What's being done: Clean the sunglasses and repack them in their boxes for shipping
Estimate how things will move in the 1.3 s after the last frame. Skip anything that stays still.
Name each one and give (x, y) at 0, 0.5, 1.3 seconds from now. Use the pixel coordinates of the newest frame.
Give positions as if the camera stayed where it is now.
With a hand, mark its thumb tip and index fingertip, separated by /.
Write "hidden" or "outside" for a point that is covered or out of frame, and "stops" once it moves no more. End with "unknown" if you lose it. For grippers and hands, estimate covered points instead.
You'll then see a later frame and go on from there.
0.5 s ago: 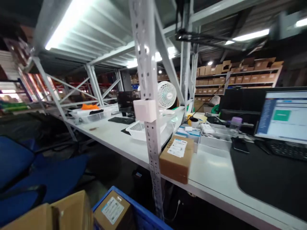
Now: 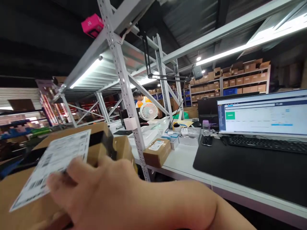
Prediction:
stack of brown cardboard boxes: (70, 167) (144, 151) (166, 145)
right hand: outside/(53, 186) (120, 170)/(129, 137) (155, 125)/(161, 116)

